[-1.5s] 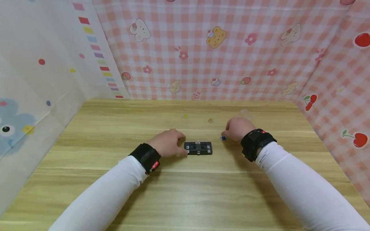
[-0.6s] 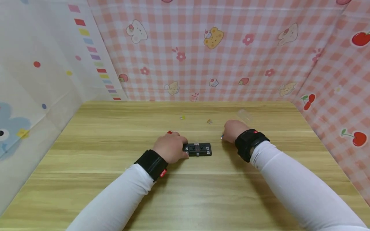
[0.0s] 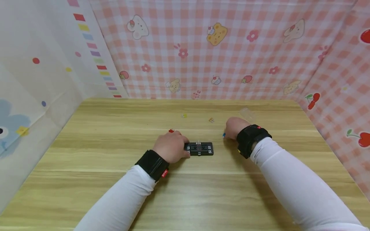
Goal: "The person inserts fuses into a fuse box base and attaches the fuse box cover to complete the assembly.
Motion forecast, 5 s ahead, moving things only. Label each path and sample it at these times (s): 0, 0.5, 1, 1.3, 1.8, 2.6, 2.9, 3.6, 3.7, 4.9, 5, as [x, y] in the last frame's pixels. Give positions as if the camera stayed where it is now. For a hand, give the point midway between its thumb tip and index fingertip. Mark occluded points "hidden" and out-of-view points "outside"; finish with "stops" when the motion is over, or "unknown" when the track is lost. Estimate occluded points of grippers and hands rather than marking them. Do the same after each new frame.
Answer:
blue blade fuse: [224, 135] [213, 129] [198, 136] [195, 139] [193, 143] hidden hidden hidden hidden hidden hidden
right hand: [226, 136] [214, 130] [197, 136] [193, 138] [191, 142] [192, 143] [192, 144] stops

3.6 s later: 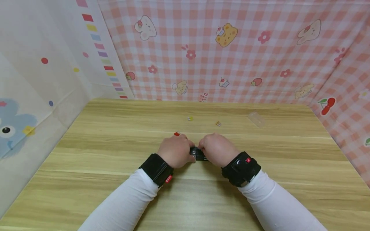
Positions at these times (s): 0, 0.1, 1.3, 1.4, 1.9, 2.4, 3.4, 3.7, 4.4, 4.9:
right hand: [199, 150] [199, 150] [200, 150] [200, 150] [202, 151] [202, 152] [217, 118] stops

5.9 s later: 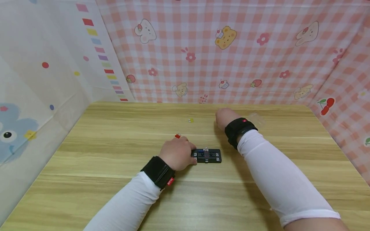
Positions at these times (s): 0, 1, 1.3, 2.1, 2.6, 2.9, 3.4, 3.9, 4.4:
orange blade fuse: hidden hidden [213, 128] [214, 135] [213, 144] [213, 146] [212, 149] stops
right hand: [217, 121] [213, 123] [213, 126] [212, 134] [212, 142] [211, 145] [210, 148] stops

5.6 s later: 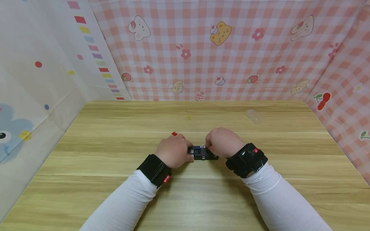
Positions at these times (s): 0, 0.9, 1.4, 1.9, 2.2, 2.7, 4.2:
right hand: [207, 148] [206, 147] [207, 147] [207, 147] [207, 147] [212, 148] [215, 155]

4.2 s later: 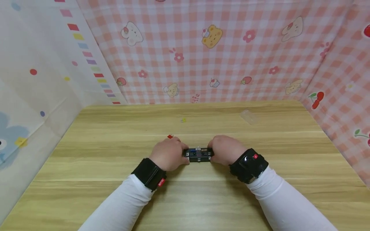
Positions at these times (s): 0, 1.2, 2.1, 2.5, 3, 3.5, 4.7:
left hand: [188, 154] [184, 116] [184, 118] stops

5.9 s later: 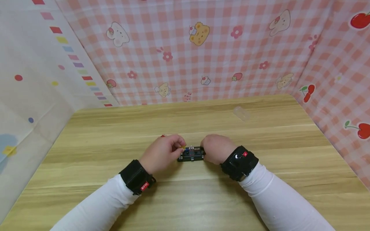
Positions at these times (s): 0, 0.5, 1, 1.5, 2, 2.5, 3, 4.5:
yellow blade fuse: [183, 147] [185, 152] [187, 153] hidden hidden hidden hidden hidden
left hand: [183, 147] [185, 151] [187, 152] stops

